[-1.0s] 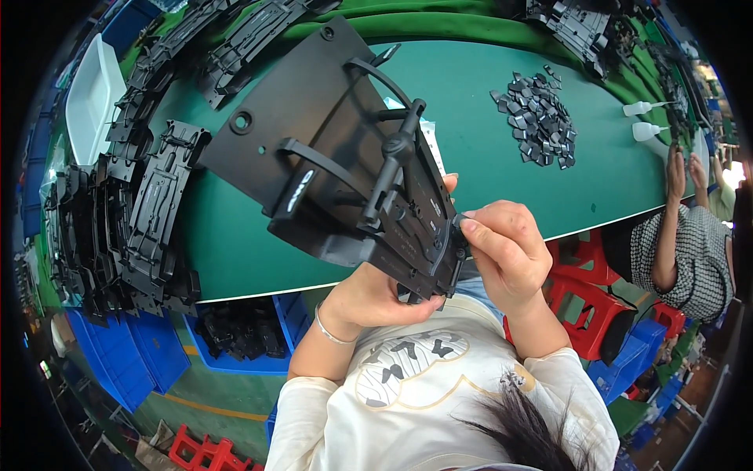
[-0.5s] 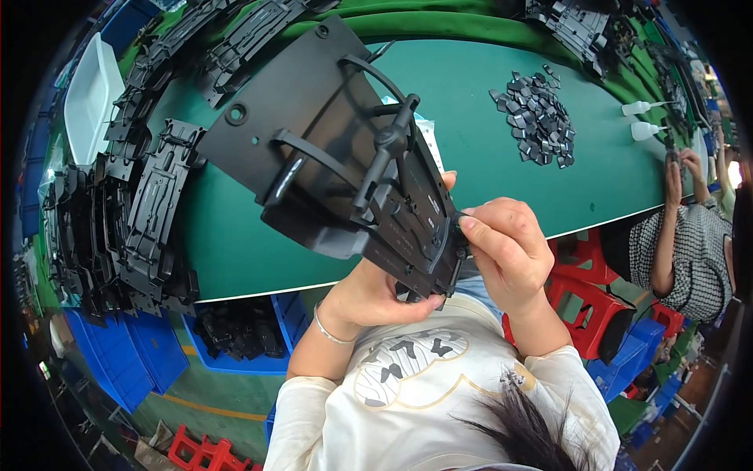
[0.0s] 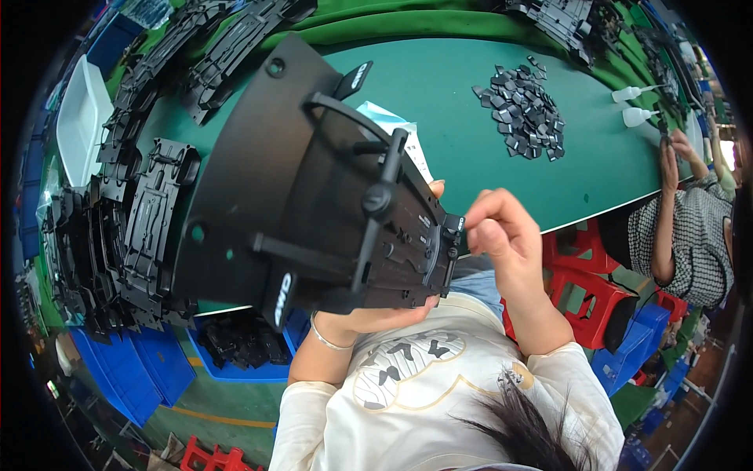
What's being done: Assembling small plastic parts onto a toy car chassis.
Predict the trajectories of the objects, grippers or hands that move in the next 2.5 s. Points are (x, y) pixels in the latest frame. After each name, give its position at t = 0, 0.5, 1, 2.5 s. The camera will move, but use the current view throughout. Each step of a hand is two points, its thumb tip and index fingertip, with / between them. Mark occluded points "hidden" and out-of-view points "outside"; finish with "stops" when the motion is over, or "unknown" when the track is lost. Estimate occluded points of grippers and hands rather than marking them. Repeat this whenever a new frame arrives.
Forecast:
black toy car chassis: (329, 206) (346, 228) (364, 274) (363, 313)
left hand: (440, 307)/(422, 199) (449, 305)/(437, 213) (464, 292)/(435, 204) (449, 283)/(431, 226)
right hand: (475, 228)/(472, 229) (458, 221)/(467, 234) (455, 221)/(470, 236) (448, 234)/(459, 237)

